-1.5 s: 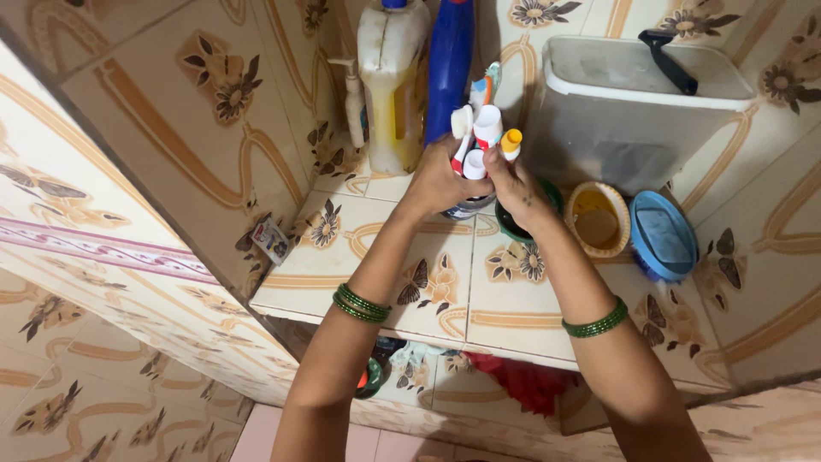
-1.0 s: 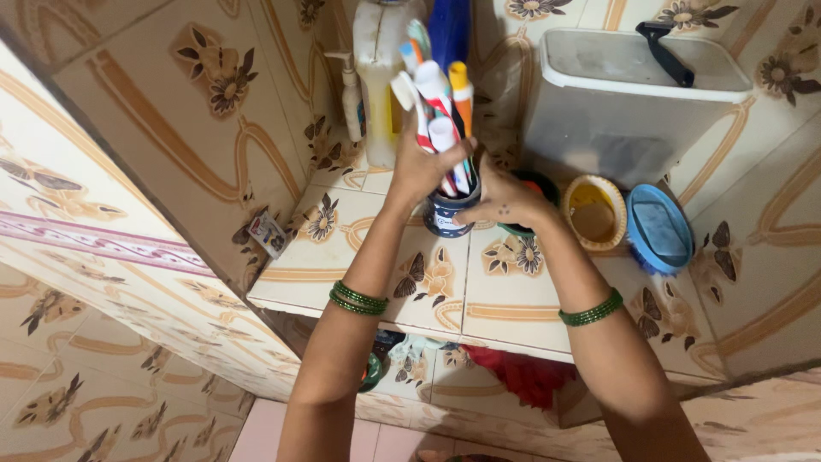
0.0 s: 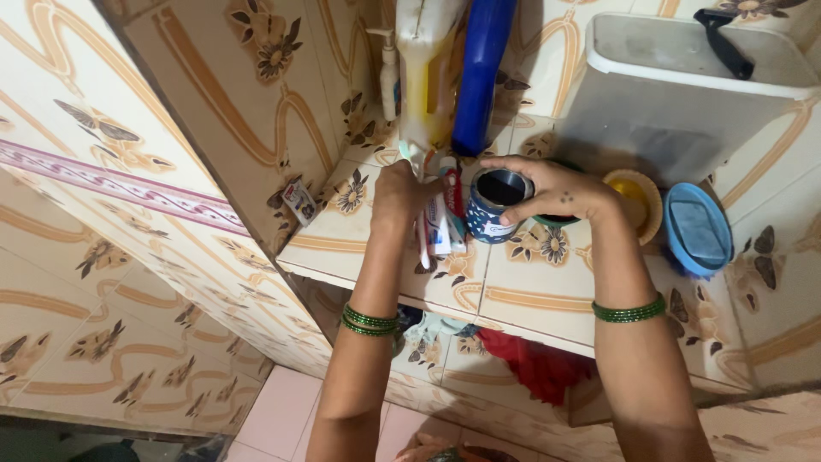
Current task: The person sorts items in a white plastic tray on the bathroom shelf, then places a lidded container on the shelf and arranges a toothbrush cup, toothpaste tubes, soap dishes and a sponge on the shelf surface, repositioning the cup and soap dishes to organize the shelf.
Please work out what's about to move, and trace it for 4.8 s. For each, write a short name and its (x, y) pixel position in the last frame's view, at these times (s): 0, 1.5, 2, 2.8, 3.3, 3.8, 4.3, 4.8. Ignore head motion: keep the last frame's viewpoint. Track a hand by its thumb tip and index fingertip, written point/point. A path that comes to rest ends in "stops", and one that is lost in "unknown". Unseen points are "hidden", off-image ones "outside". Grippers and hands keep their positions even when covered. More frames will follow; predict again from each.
small white toothpaste tube: (439, 226) (417, 230) (505, 145) (496, 174) stops
red Colgate toothpaste tube: (453, 195) (454, 234) (454, 234) (454, 234) (457, 198) (460, 207) (444, 174) (440, 137)
red and white toothbrush: (422, 231) (392, 236) (382, 215) stops
green and white toothbrush: (413, 173) hidden (379, 197) stops
left hand: (451, 185)/(416, 187) (388, 144)/(384, 150) (462, 168)/(465, 155) (473, 171)/(474, 157) (464, 201)/(441, 159) (440, 183)/(420, 148) (427, 170)/(440, 150) (427, 149)/(421, 119)
right hand: (502, 225)/(482, 165) (404, 237)/(415, 191) (503, 136)/(527, 100) (502, 180)/(506, 161) (511, 153)/(510, 143) (512, 147)/(512, 144) (513, 138)/(514, 135) (532, 109)/(540, 79)

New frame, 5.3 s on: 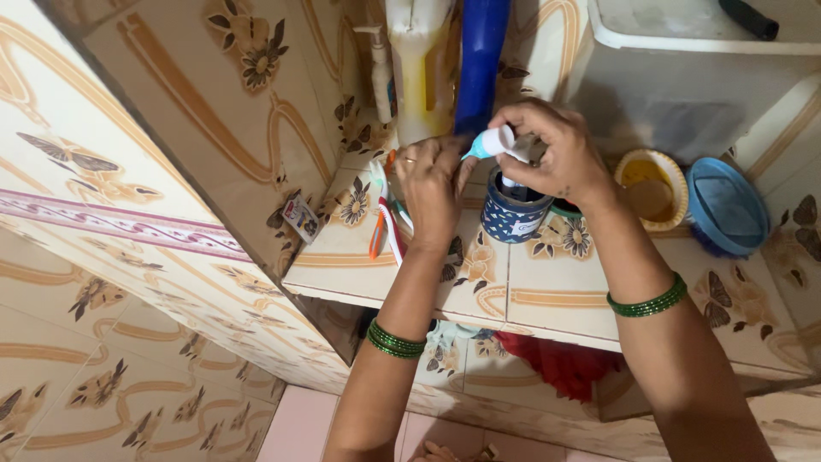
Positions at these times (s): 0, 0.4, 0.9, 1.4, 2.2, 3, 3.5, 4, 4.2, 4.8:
red Colgate toothpaste tube: (475, 150) (477, 146) (475, 147) (470, 143) (523, 115) (568, 112) (540, 134) (541, 152) (537, 158) (533, 151)
yellow and green toothpaste tube: (423, 192) (423, 192) (423, 192) (423, 192) (423, 192) (423, 192) (423, 192) (423, 192) (429, 202) (444, 227)
left hand: (471, 158)/(462, 134) (459, 155)/(468, 135) (456, 155)/(463, 138) (452, 155)/(456, 139) (480, 152)/(475, 124) (544, 219)/(518, 156) (543, 216)/(510, 148) (499, 164)/(472, 132) (442, 177)/(416, 147) (442, 177)/(411, 141)
right hand: (498, 155)/(497, 123) (486, 143)/(505, 130) (484, 150)/(503, 137) (476, 156)/(486, 122) (516, 137)/(523, 103) (569, 102)/(584, 55) (536, 135)/(541, 86) (528, 161)/(524, 121) (520, 181)/(521, 130) (521, 157)/(519, 121)

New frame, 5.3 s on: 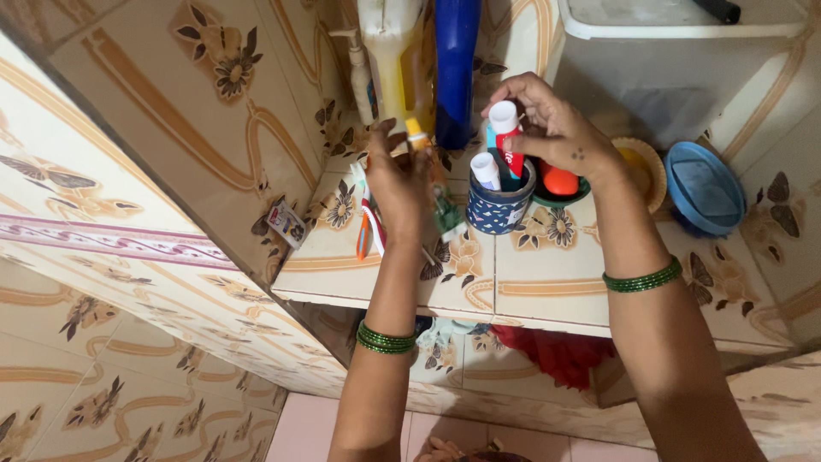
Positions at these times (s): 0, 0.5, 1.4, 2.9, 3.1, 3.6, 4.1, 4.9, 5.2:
yellow and green toothpaste tube: (432, 180) (425, 164) (560, 94) (521, 146) (526, 143) (532, 145) (531, 147) stops
red and white toothbrush: (369, 216) (369, 216) (369, 216) (369, 216) (369, 216) (369, 216) (379, 193) (395, 156) (399, 151)
left hand: (426, 146)/(392, 121) (390, 134)/(375, 139) (479, 186)/(490, 151) (487, 179)/(485, 137) (489, 179)/(485, 135) (478, 179)/(469, 134) (382, 182)/(369, 166) (405, 160)/(408, 150) (418, 153)/(401, 147)
right hand: (501, 147)/(495, 100) (497, 125)/(489, 116) (544, 107)/(543, 79) (518, 135)/(525, 118) (525, 131)/(530, 118) (527, 125)/(528, 115) (547, 94)/(553, 98) (571, 67)/(571, 72) (443, 186)/(445, 152)

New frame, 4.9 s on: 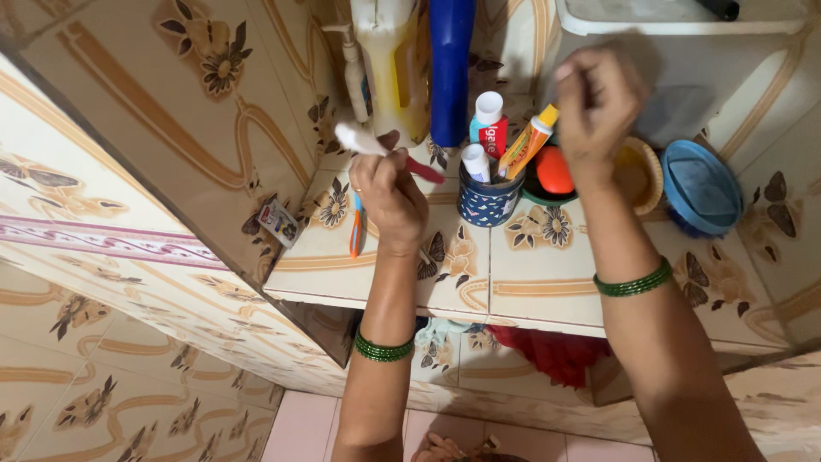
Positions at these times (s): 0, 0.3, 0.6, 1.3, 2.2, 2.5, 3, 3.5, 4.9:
red and white toothbrush: (389, 155) (392, 150) (484, 97) (523, 102) (507, 130) (505, 131) (478, 127) stops
green and white toothbrush: (387, 219) (387, 219) (387, 219) (387, 219) (387, 219) (387, 219) (399, 232) (390, 205) (552, 70)
orange and blue toothbrush: (358, 212) (358, 212) (358, 212) (358, 212) (358, 212) (358, 212) (358, 212) (365, 175) (374, 138)
left hand: (398, 160)/(401, 149) (412, 152)/(395, 146) (439, 160)/(415, 146) (473, 172)/(455, 126) (474, 166)/(458, 122) (476, 164)/(457, 121) (379, 181)/(357, 159) (374, 169)/(355, 153) (408, 135)/(418, 129)
right hand: (566, 66)/(566, 71) (436, 186)/(439, 151) (484, 128)/(481, 103) (507, 114)/(518, 91) (498, 146)/(501, 131) (510, 146)/(508, 134) (533, 98)/(532, 99) (610, 34)/(600, 53) (563, 82)/(554, 59)

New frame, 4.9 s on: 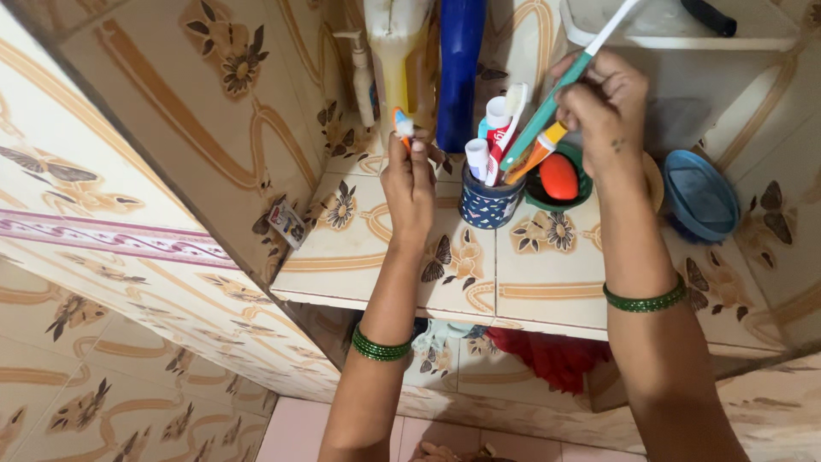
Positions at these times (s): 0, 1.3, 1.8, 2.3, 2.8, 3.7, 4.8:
yellow and green toothpaste tube: (538, 151) (538, 151) (538, 151) (538, 151) (538, 151) (538, 151) (493, 147)
green and white toothbrush: (568, 80) (507, 130) (496, 127) stops
orange and blue toothbrush: (405, 139) (454, 144) (444, 147) (411, 178) (575, 85) (533, 96) (549, 100)
left hand: (416, 140)/(425, 135) (482, 168)/(456, 153) (461, 164)/(447, 155) (389, 146)/(406, 158) (474, 163)/(434, 118) (484, 178)/(461, 125) (490, 172)/(455, 121)
right hand: (567, 92)/(559, 71) (497, 168)/(520, 148) (506, 140)/(516, 124) (434, 219)/(453, 207) (556, 85)/(571, 72) (522, 121)/(538, 72) (547, 107)/(539, 91)

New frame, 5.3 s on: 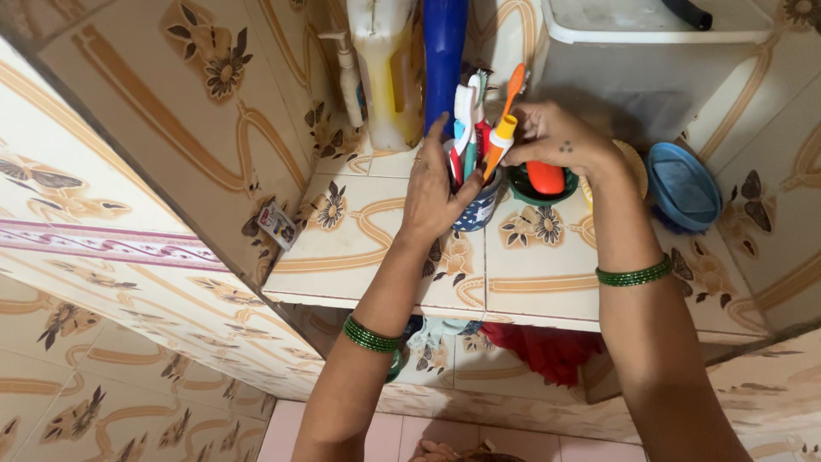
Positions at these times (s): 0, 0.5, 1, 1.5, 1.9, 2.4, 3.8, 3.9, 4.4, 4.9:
blue patterned toothbrush cup: (472, 203) (474, 203) (476, 202) (459, 184) (452, 179) (461, 215) (452, 179) stops
yellow and green toothpaste tube: (498, 148) (496, 150) (500, 142) (472, 135) stops
orange and blue toothbrush: (507, 109) (461, 103) (461, 103) (461, 103) (461, 103) (461, 103) (461, 103) (461, 103) hidden hidden
green soap dish with orange soap: (393, 363) (393, 363) (393, 363) (393, 363) (393, 363) (393, 363) (393, 363) (393, 363) (393, 363) (375, 359)
left hand: (476, 173)/(439, 114) (475, 165)/(455, 124) (469, 174)/(448, 130) (474, 203)/(416, 117) (468, 195)/(422, 136) (470, 239)/(443, 171) (461, 195)/(427, 128) (462, 195)/(429, 130) (343, 294)/(353, 272) (354, 352)/(367, 352)
right hand: (508, 162)/(494, 133) (488, 168)/(484, 154) (500, 161)/(489, 149) (515, 157)/(501, 132) (476, 179)/(460, 149) (486, 225)/(468, 198) (453, 182)/(462, 139) (458, 181)/(463, 139) (386, 380)/(374, 319) (379, 351)/(379, 333)

